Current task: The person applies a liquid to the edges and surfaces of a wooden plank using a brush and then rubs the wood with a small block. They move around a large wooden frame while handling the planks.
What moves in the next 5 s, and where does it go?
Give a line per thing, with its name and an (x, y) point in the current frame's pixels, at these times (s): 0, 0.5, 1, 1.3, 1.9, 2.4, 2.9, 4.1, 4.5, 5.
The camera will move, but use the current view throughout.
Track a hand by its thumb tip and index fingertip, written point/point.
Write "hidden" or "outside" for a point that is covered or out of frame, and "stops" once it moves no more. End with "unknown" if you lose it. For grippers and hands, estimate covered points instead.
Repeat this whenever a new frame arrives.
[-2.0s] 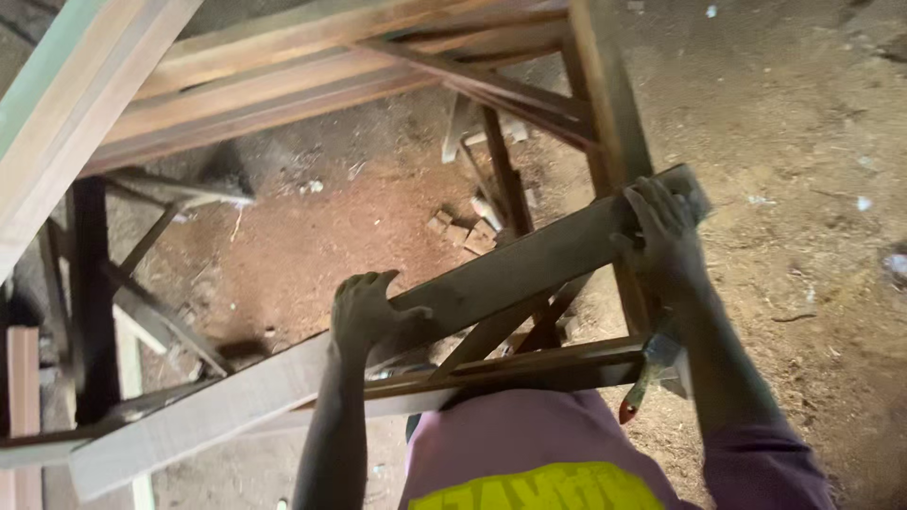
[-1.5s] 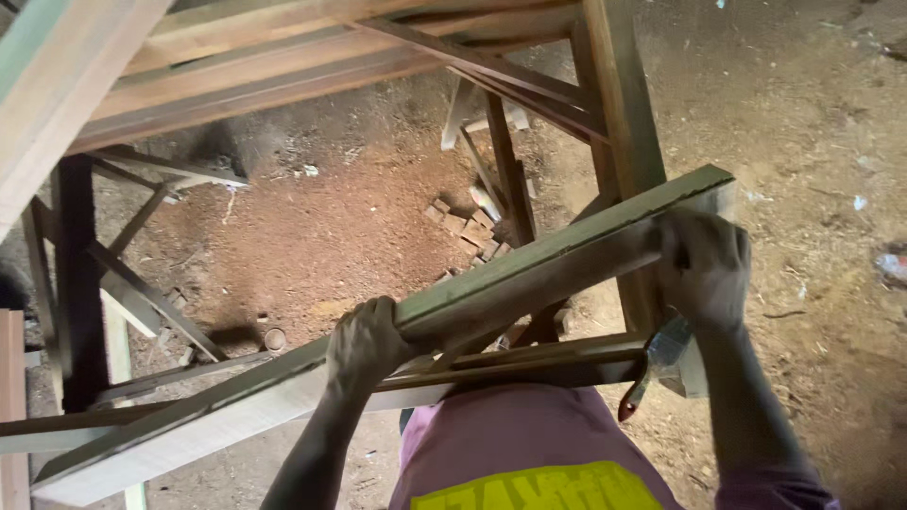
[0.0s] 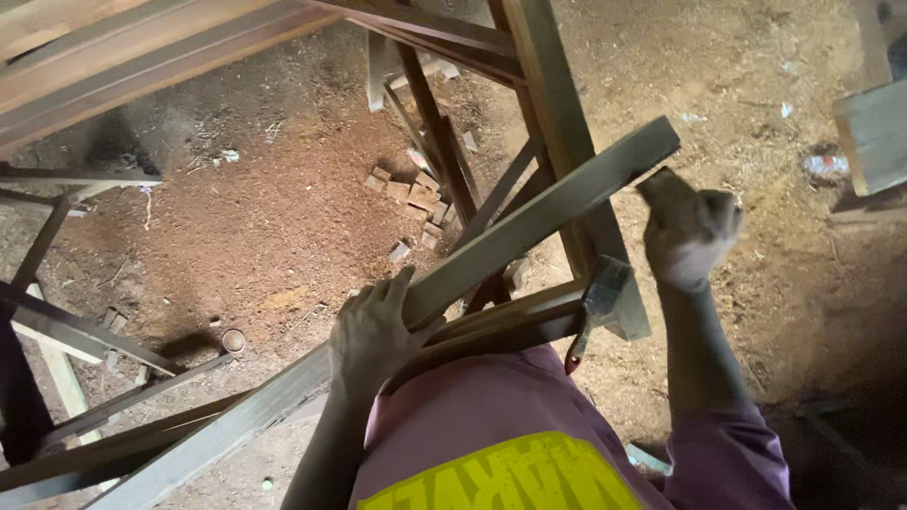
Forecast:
long wooden plank: (385, 317) (387, 312) (385, 311) (384, 308) (387, 298) (390, 305) stops
folded piece of sandpaper: (666, 193) (637, 213) (619, 199) (619, 191) (626, 176) (651, 176) (645, 181) (656, 182) (666, 188) (673, 182)
right hand: (655, 182)/(662, 181) (644, 192)/(663, 174) (640, 190)/(639, 180) (612, 208)/(626, 176) (575, 195)/(622, 167) (641, 186)/(634, 169) (639, 191)/(644, 164) (623, 189)/(646, 155) (632, 188)/(635, 179) (657, 182)/(654, 176)

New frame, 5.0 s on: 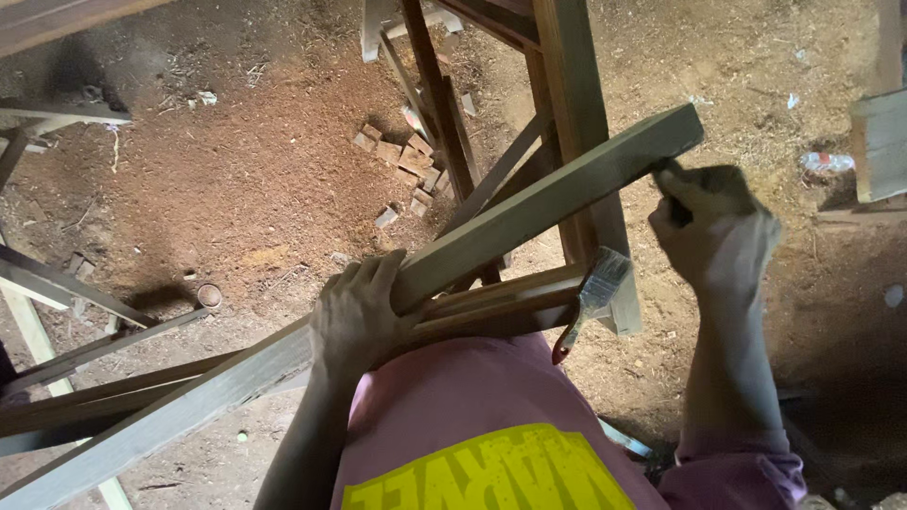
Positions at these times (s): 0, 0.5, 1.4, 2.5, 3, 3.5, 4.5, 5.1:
long wooden plank: (377, 296) (372, 302) (370, 306) (352, 308) (361, 307) (363, 305) (372, 306) (372, 306)
folded piece of sandpaper: (700, 188) (708, 186) (657, 207) (650, 200) (655, 199) (661, 195) (722, 168) (662, 201)
right hand: (683, 186)/(680, 179) (669, 190)/(660, 187) (627, 214)/(617, 211) (617, 213)/(614, 203) (639, 210)/(631, 192) (632, 211)/(629, 198) (697, 182)/(690, 161) (623, 206)/(631, 195)

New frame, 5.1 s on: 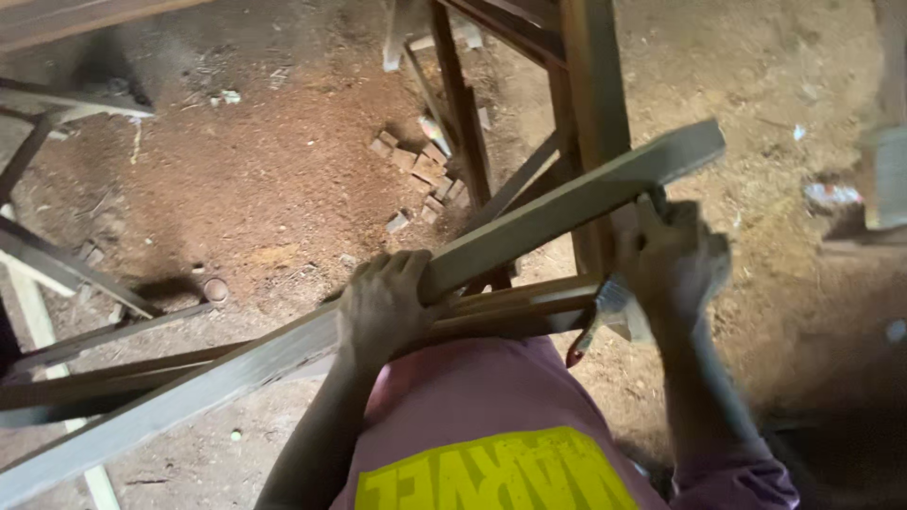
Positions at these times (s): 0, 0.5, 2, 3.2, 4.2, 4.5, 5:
long wooden plank: (385, 299) (370, 297) (260, 334) (128, 407) (58, 447) (10, 473) outside
folded piece of sandpaper: (672, 215) (684, 201) (303, 296) (137, 433) outside (129, 439) (31, 496)
left hand: (460, 299)/(424, 255) (462, 284)/(422, 238) (147, 383)/(101, 357) outside outside outside outside
right hand: (634, 218)/(641, 208) (630, 191)/(640, 175) (288, 312)/(269, 279) (139, 425)/(120, 420) outside/(82, 501) (126, 446)/(134, 434) (27, 503)/(39, 493)

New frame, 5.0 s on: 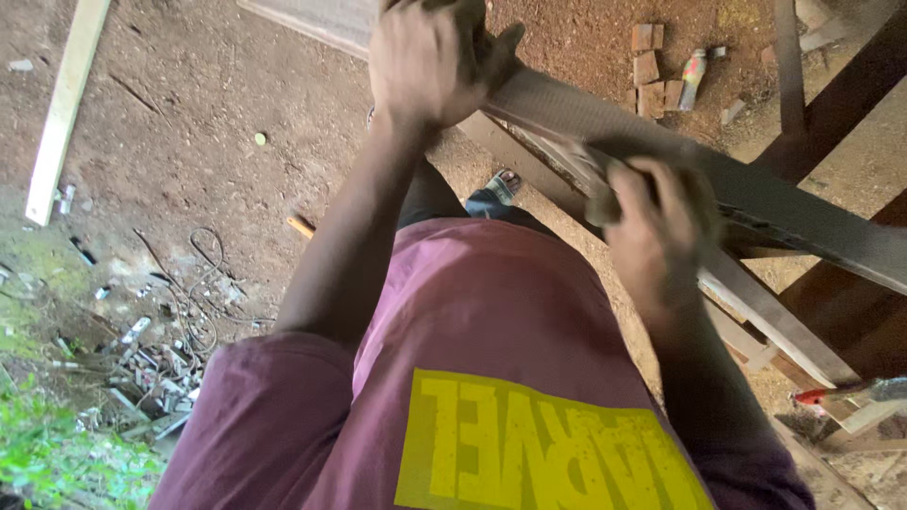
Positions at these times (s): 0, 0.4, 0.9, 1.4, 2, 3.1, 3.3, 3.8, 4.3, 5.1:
long wooden plank: (638, 144) (620, 147) (613, 154) (624, 167) (585, 157) (515, 126) (515, 122) (530, 121) (501, 104) (466, 126)
folded piece of sandpaper: (616, 173) (536, 152) (558, 154) (598, 192) (520, 146) (360, 118) (447, 119) (327, 52) (310, 22) (313, 59)
left hand: (518, 31)/(468, 48) (489, 27)/(449, 34) (476, 28)/(457, 41) (475, 23)/(452, 46) outside outside outside outside/(324, 3) outside outside
right hand: (605, 174)/(627, 179) (542, 160)/(557, 167) (554, 170)/(560, 172) (570, 191)/(589, 188) (496, 145)/(508, 163) (344, 131)/(349, 119) (449, 132)/(451, 124) (318, 46)/(324, 55) (302, 28)/(309, 39) (311, 71)/(304, 57)

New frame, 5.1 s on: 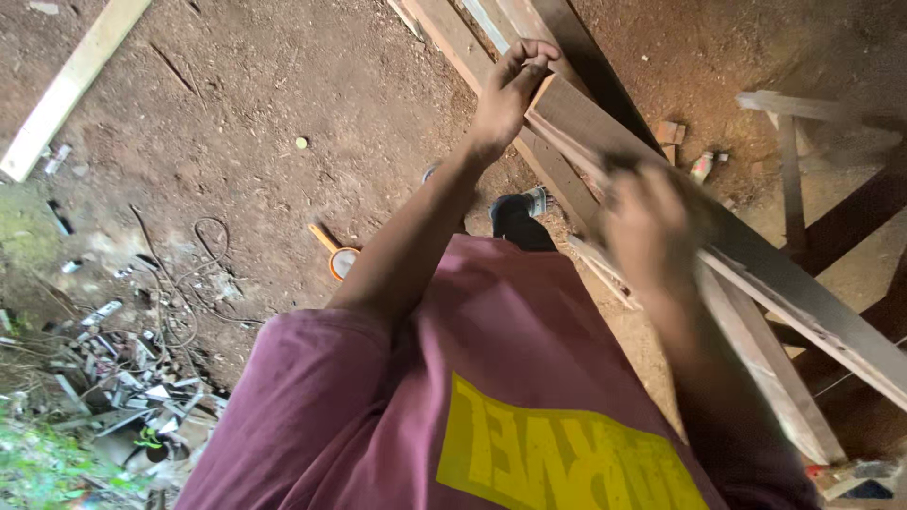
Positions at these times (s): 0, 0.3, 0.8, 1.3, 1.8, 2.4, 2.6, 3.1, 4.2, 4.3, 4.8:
long wooden plank: (730, 248) (720, 243) (706, 236) (730, 267) (718, 251) (728, 252) (738, 263) (815, 302) (808, 295) (812, 296) (825, 308)
folded piece of sandpaper: (624, 173) (557, 133) (717, 308) (596, 201) (637, 216) (680, 245) (634, 203) (716, 260) (804, 312) (790, 308) (773, 307)
left hand: (546, 44)/(564, 46) (545, 47)/(563, 42) (530, 62)/(545, 62) (550, 153)/(547, 89) (543, 158)/(550, 88) (537, 143)/(544, 85) (530, 140)/(541, 84) (687, 164)/(707, 136) (730, 266)/(728, 207) (739, 270)/(733, 211) (736, 274)/(735, 218)
right hand: (614, 179)/(616, 169) (541, 146)/(544, 142) (707, 295)/(710, 298) (571, 218)/(583, 194) (608, 209)/(625, 203) (655, 232)/(662, 230) (615, 214)/(631, 208) (686, 253)/(706, 251) (769, 298)/(777, 298) (758, 326)/(769, 317) (744, 319)/(760, 306)

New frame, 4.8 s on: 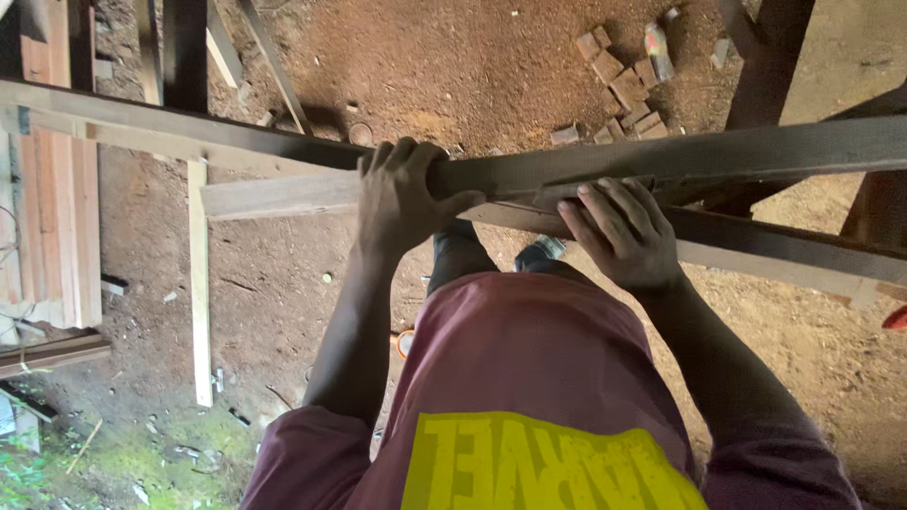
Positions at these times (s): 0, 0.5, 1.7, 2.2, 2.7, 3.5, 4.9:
long wooden plank: (609, 163) (600, 162) (604, 155) (647, 153) (672, 155) (661, 169) (666, 162)
folded piece of sandpaper: (584, 193) (546, 199) (564, 185) (541, 165) (710, 151) (682, 209) (663, 198)
left hand: (481, 203)/(438, 163) (486, 137)/(469, 165) (463, 126)/(454, 158) (456, 130)/(446, 159) (448, 137)/(436, 168) (567, 134)/(553, 142) (549, 133)/(529, 167)
right hand: (574, 221)/(561, 203) (522, 230)/(520, 208) (548, 211)/(545, 196) (520, 197)/(520, 185) (651, 184)/(687, 135) (670, 223)/(676, 210) (663, 200)/(666, 188)

